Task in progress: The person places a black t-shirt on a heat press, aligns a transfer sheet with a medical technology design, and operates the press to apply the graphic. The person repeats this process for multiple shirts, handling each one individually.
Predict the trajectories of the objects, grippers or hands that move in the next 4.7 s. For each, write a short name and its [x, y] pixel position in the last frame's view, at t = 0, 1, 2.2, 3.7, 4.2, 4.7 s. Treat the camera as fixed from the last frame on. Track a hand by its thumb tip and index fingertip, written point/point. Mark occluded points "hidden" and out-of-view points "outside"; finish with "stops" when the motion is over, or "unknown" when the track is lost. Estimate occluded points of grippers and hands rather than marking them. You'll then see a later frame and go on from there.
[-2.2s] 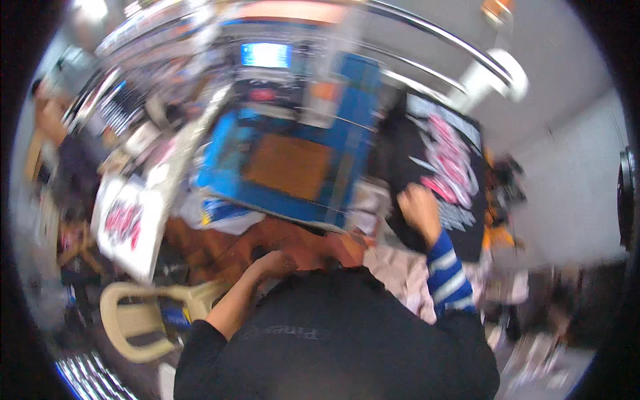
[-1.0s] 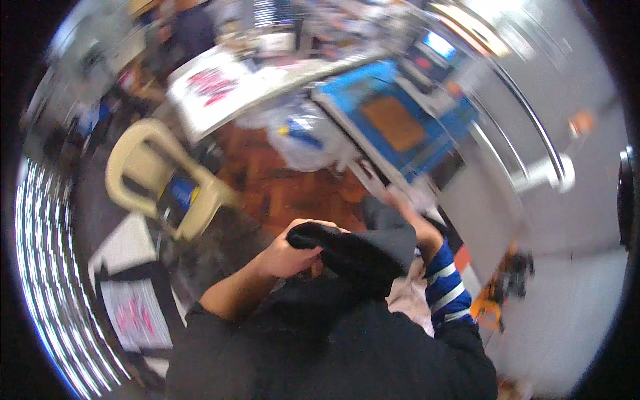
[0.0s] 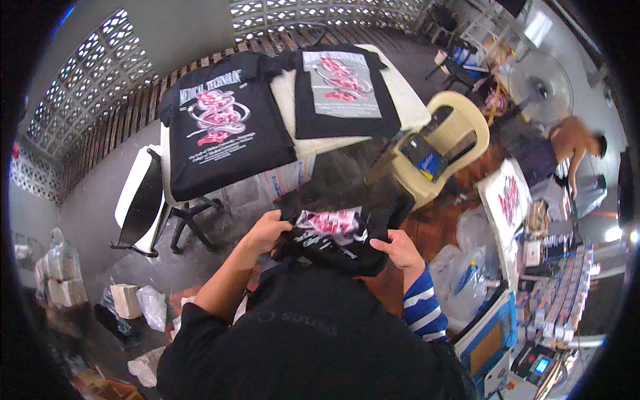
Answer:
black printed t-shirt: [338, 228] [194, 40] [214, 114] [214, 114] hidden hidden
black printed t-shirt: [342, 92] [342, 92] [342, 92] [342, 92] [321, 105] [344, 92]
translucent transfer film: [342, 84] [342, 84] [339, 84] [450, 86] [462, 245] [443, 294]
left hand: [291, 225]/[296, 221] [104, 56]/[104, 40] [317, 130]/[307, 114] [297, 116]/[288, 104] [300, 67]/[292, 70] [340, 73]/[335, 72]
right hand: [389, 233]/[385, 223] outside [323, 110]/[320, 106] [493, 127]/[497, 129] [419, 278]/[419, 282] [440, 305]/[443, 301]

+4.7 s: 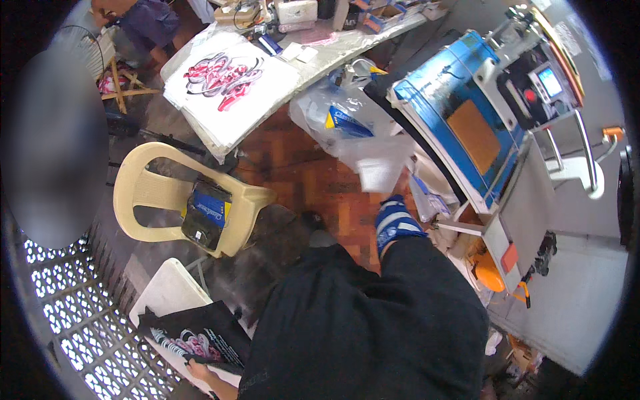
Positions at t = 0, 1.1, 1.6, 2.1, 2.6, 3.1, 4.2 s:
black printed t-shirt: [200, 338] [207, 311] [269, 232] [419, 289] [474, 287] [531, 213] [501, 211]
translucent transfer film: [380, 162] [338, 138] [347, 136] stops
left hand: [192, 358]/[192, 358] [201, 344]/[196, 344] [293, 297]/[290, 294] [403, 299]/[408, 299] [457, 268]/[466, 260] [560, 145]/[560, 139] [478, 206]/[470, 205]
right hand: [394, 162]/[387, 156] [352, 115]/[360, 103] [268, 283]/[273, 276] [450, 312]/[453, 302] [512, 317]/[517, 309] [579, 238]/[577, 238] [519, 270]/[509, 274]

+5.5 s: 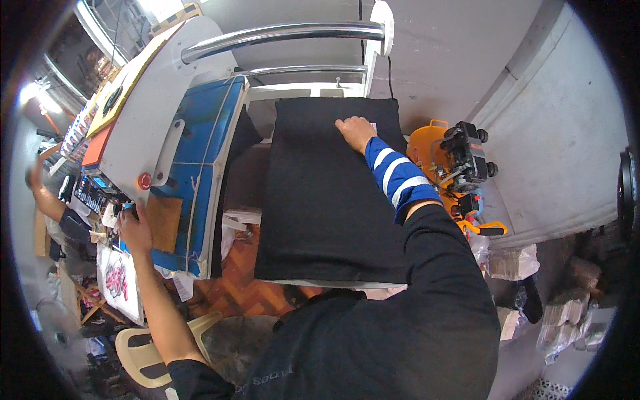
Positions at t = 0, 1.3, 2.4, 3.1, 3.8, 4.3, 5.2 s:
black t-shirt with small pink logo: [238, 145] [238, 145] [208, 189] [271, 299] [198, 277] [169, 238] [215, 186]
blue and white heat press head: [185, 170] [348, 150] [321, 168] stops
left hand: [139, 203]/[132, 208] [181, 262]/[185, 264] [165, 135]/[178, 138] [203, 248]/[206, 252] [129, 266]/[126, 260] [87, 219]/[87, 220] [170, 117]/[171, 119]
right hand: [345, 129]/[341, 126] [385, 169]/[437, 166] [244, 182]/[255, 171] [65, 316]/[68, 311] [217, 314]/[216, 310] [169, 235]/[167, 231] [257, 101]/[263, 104]

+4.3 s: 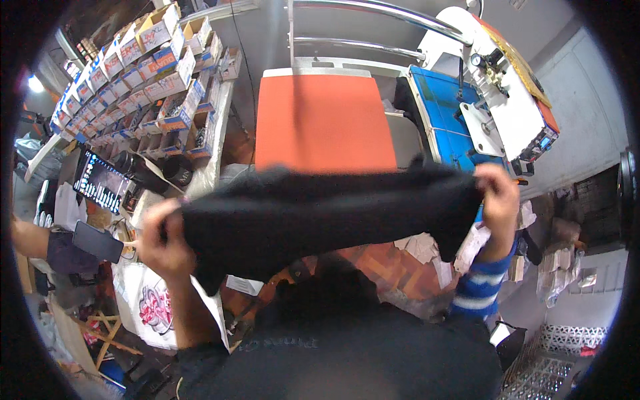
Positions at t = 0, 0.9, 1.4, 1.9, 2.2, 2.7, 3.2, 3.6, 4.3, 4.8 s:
black t-shirt with small pink logo: [325, 215] [318, 155] [322, 159] [322, 160] [323, 158] [319, 164] [326, 166] [325, 171] [316, 153] [320, 145]
left hand: [175, 206]/[169, 210] [248, 71]/[247, 74] [302, 85]/[298, 77] [256, 199]/[252, 198] [246, 207]/[248, 209] [248, 213]/[250, 213] [239, 212]/[247, 209] [243, 220]/[250, 226] [231, 97]/[244, 103] [249, 80]/[245, 91]
right hand: [479, 179]/[476, 175] [381, 73]/[384, 76] [328, 86]/[336, 76] [394, 194]/[401, 191] [403, 198]/[402, 202] [412, 202]/[404, 206] [410, 203]/[402, 209] [404, 209]/[395, 217] [392, 102]/[394, 111] [388, 87]/[386, 90]

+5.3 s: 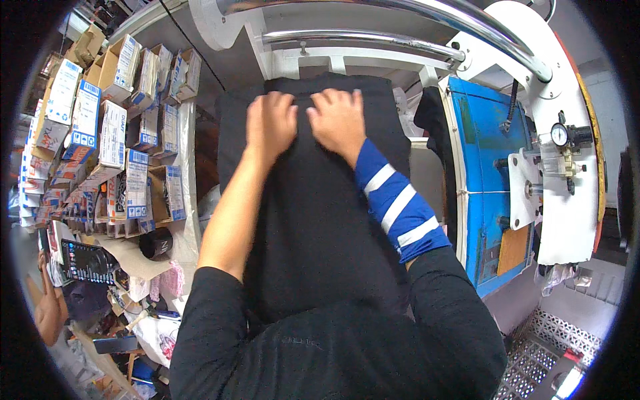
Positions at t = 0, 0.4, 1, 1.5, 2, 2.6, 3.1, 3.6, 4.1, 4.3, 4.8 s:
black t-shirt with small pink logo: [320, 200] [317, 193] [321, 191] [319, 198] [320, 214] stops
medical technology transfer sheet: [180, 347] [180, 347] [180, 347] [180, 347] [180, 347] [180, 347] [180, 347] [180, 347] [177, 354] [164, 397] [345, 271]
left hand: [292, 108]/[290, 98] [219, 122]/[236, 123] [221, 124]/[224, 131] [225, 191]/[220, 180] [241, 289]/[245, 286] [239, 284]/[244, 279] [277, 291]/[267, 280] [211, 323]/[198, 325] [198, 363]/[198, 362] [179, 399]/[176, 396] [358, 314]/[351, 291]
right hand: [310, 112]/[317, 99] [394, 107]/[383, 110] [401, 105]/[399, 112] [410, 171]/[408, 168] [415, 261]/[411, 264] [414, 259]/[407, 253] [422, 222]/[440, 205] [423, 230]/[426, 219] [376, 252]/[374, 244] [370, 264]/[365, 257] [361, 261]/[352, 249]

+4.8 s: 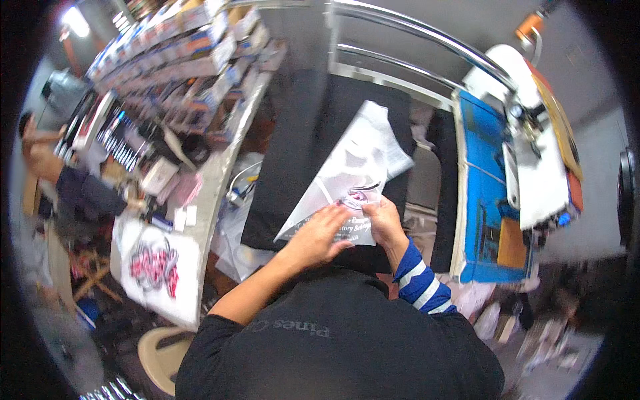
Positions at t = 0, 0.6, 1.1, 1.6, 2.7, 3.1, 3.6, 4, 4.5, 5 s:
medical technology transfer sheet: [350, 180] [338, 157] [343, 154] [341, 153] [339, 152] [341, 150] [339, 150] [340, 150] [340, 152] [338, 159]
left hand: [348, 245]/[349, 210] [298, 199]/[300, 173] [334, 135]/[337, 121] [345, 95]/[351, 92] [291, 196]/[293, 172] [292, 193]/[295, 170] [292, 192]/[296, 170] [296, 180]/[298, 165] [339, 103]/[348, 94] [348, 105]/[348, 90]
right hand: [361, 204]/[356, 192] [374, 208]/[386, 196] [361, 219]/[375, 202] [360, 223]/[374, 204] [371, 213]/[382, 196] stops

